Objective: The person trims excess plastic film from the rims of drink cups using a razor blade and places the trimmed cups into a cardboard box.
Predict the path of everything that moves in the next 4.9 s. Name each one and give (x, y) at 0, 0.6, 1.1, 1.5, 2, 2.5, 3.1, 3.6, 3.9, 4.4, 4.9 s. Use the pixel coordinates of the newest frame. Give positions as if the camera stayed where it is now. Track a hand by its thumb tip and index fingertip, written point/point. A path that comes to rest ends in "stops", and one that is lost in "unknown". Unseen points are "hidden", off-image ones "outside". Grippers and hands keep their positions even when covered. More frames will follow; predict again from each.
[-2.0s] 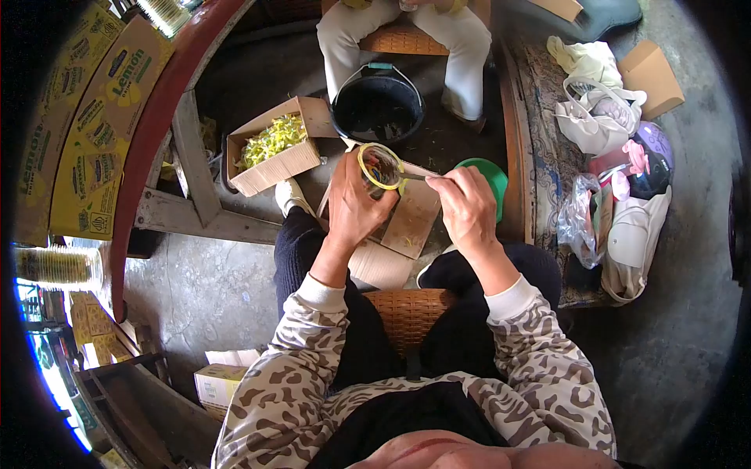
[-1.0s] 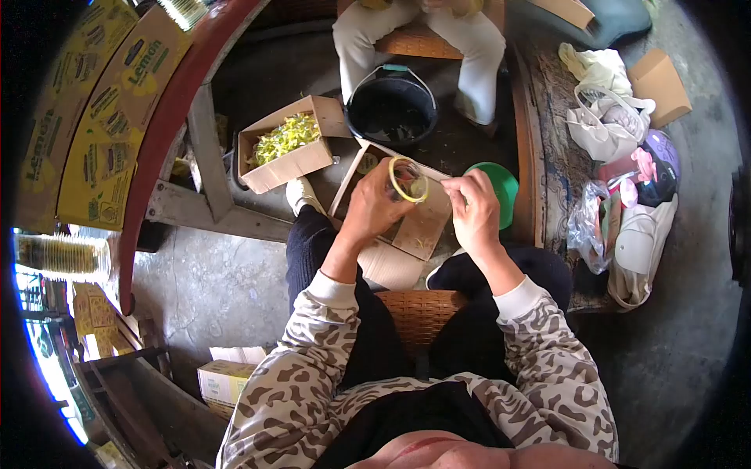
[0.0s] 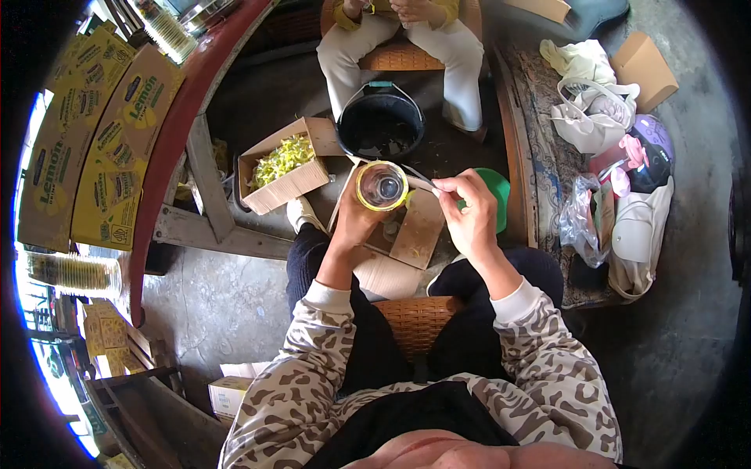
open clear plastic cup with yellow rim: (381, 186) (376, 186) (384, 188) (380, 189) (368, 194) (163, 252) hidden hidden hidden hidden hidden
thin metal razor blade: (420, 177) (413, 188) (414, 182) (407, 180) (402, 191) (438, 166) (431, 169) (437, 168) (437, 170) (435, 170) (445, 168)
left hand: (402, 206)/(382, 168) (408, 200)/(381, 170) (415, 200)/(390, 176) (412, 199)/(384, 175) (396, 202)/(364, 182) (192, 242)/(164, 230) unknown
right hand: (440, 190)/(441, 184) (427, 203)/(426, 196) (429, 200)/(427, 192) (425, 196)/(421, 188) (415, 198)/(414, 191) (452, 185)/(453, 176) (448, 187)/(448, 178) (453, 185)/(454, 177) (452, 186)/(453, 178) (452, 187)/(452, 179) (460, 186)/(463, 177)

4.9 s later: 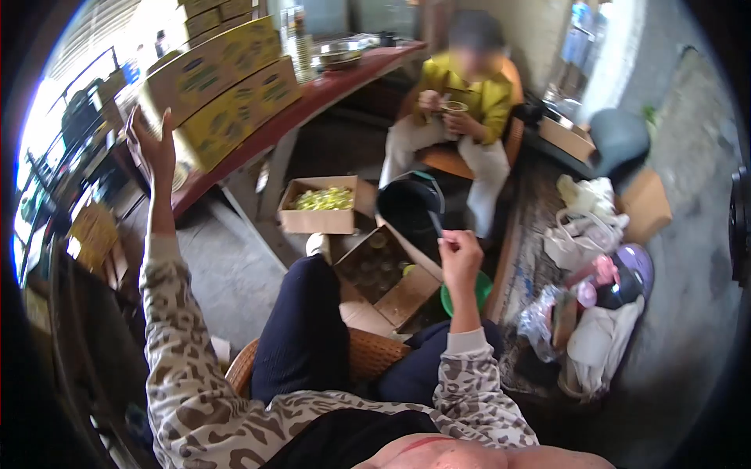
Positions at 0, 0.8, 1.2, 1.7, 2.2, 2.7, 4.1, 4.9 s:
thin metal razor blade: (437, 225) (432, 226) (437, 227) (432, 230) (428, 236) (429, 233) (435, 228) (423, 235)
left hand: (170, 110)/(137, 106) (385, 267)/(385, 246) (381, 275)/(379, 260) (379, 284)/(384, 279) (380, 295)/(389, 285) (375, 280)/(373, 270) (394, 238)/(396, 226) (403, 241)/(404, 222)

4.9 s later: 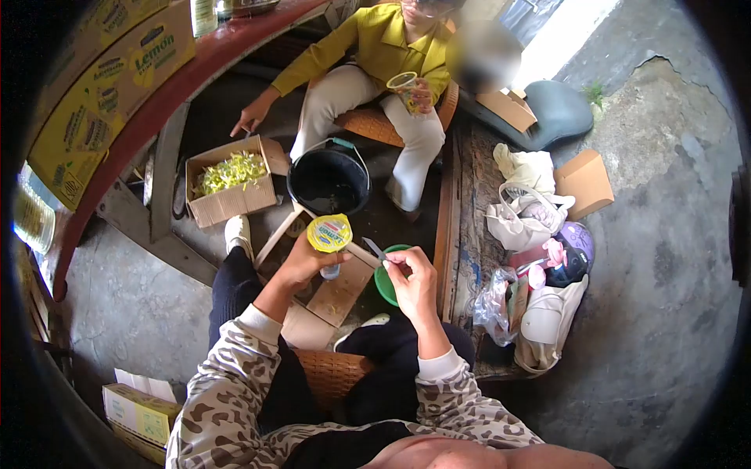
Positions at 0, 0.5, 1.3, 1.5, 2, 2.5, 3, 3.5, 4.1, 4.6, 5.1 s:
plastic cup with yellow lemon film lid: (329, 238) (335, 241) (352, 253) (354, 255) (354, 255) (357, 255) (356, 252) (351, 248) (359, 247) (363, 250) (363, 252)
left hand: (349, 259)/(343, 229) (356, 264)/(344, 227) (364, 269)/(356, 240) (366, 271)/(359, 243) (367, 269)/(359, 242) (370, 267)/(360, 239) (370, 269)/(357, 235) stops
right hand: (389, 261)/(391, 257) (387, 262)/(390, 257) (382, 264)/(377, 255) (380, 267)/(374, 257) (379, 266)/(372, 256) (381, 266)/(373, 257) (391, 263)/(383, 255) (390, 261)/(386, 251) (379, 259)/(375, 251) stops

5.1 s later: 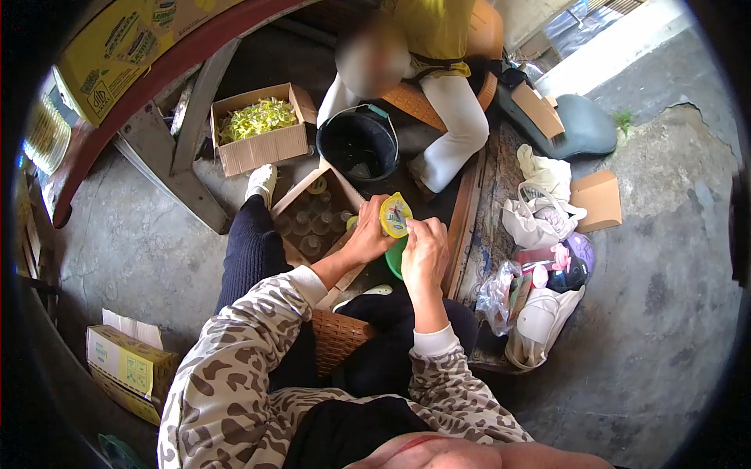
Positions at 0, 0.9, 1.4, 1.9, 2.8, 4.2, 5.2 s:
plastic cup with yellow lemon film lid: (394, 217) (377, 202) (348, 164) (354, 165) (346, 162) (347, 207) (360, 198)
thin metal razor blade: (401, 216) (420, 224) (423, 232) (418, 235) hidden (440, 237) hidden
left hand: (399, 234)/(391, 197) (383, 217)/(373, 185) (363, 163)/(351, 148) (356, 175)/(347, 153) (345, 170)/(343, 150) (350, 215)/(348, 192) (368, 223)/(364, 185)
right hand: (412, 231)/(410, 223) (437, 237)/(435, 231) (434, 240)/(434, 238) (428, 246)/(426, 240) (424, 244)/(422, 242) (452, 243)/(449, 240) (497, 258)/(505, 264)

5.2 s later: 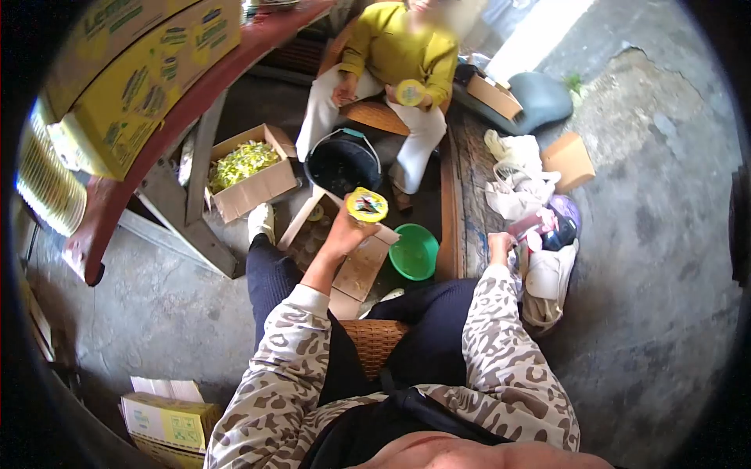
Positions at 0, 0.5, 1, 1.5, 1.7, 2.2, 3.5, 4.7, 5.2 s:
plastic cup with yellow lemon film lid: (366, 208) (371, 215) (382, 220) (393, 230) (401, 230) (406, 225) (404, 224) (395, 220) (394, 233)
left hand: (379, 227)/(367, 196) (383, 229)/(369, 204) (398, 238)/(386, 215) (396, 246)/(394, 226) (403, 245)/(400, 225) (412, 235)/(403, 217) (407, 239)/(403, 211) (407, 237)/(396, 213) (403, 248)/(401, 223)
right hand: (491, 235)/(499, 239) (374, 215)/(373, 198) (387, 213)/(389, 206) (398, 217)/(402, 215) (406, 213)/(408, 216) (410, 201)/(411, 208) (415, 192)/(414, 203) (408, 204)/(409, 200) (394, 224)/(402, 217)

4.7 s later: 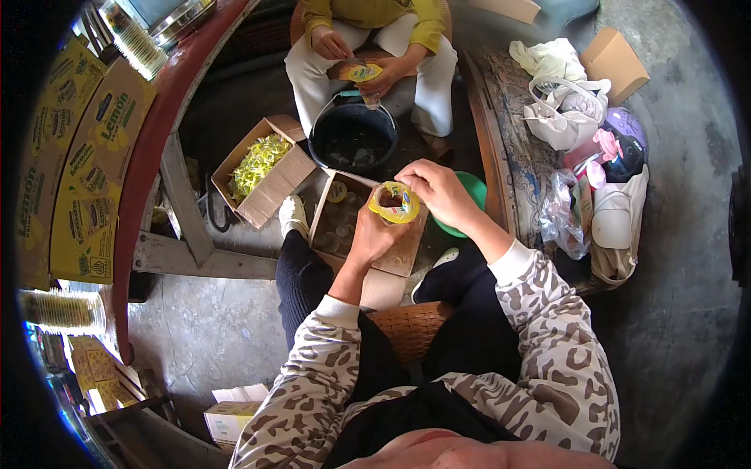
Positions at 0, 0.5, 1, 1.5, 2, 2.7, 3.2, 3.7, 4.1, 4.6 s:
plastic cup with yellow lemon film lid: (394, 204) (400, 217) (405, 210) (407, 228) (413, 223) (397, 212) (403, 221) stops
left hand: (417, 220)/(397, 191) (415, 233)/(407, 202) (423, 218)/(407, 194) (424, 247)/(415, 206) (429, 233)/(421, 209) (418, 222)/(402, 195) (418, 234)/(407, 209) (421, 222)/(408, 201) (416, 233)/(401, 196) (423, 235)/(417, 208)
right hand: (403, 181)/(404, 174) (398, 206)/(405, 195) (404, 176)/(412, 180) (397, 201)/(403, 198) (442, 144)/(437, 155) (402, 207)/(407, 197) (397, 210)/(402, 200) (409, 175)/(414, 186) (400, 196)/(408, 192) (400, 194)/(404, 195)

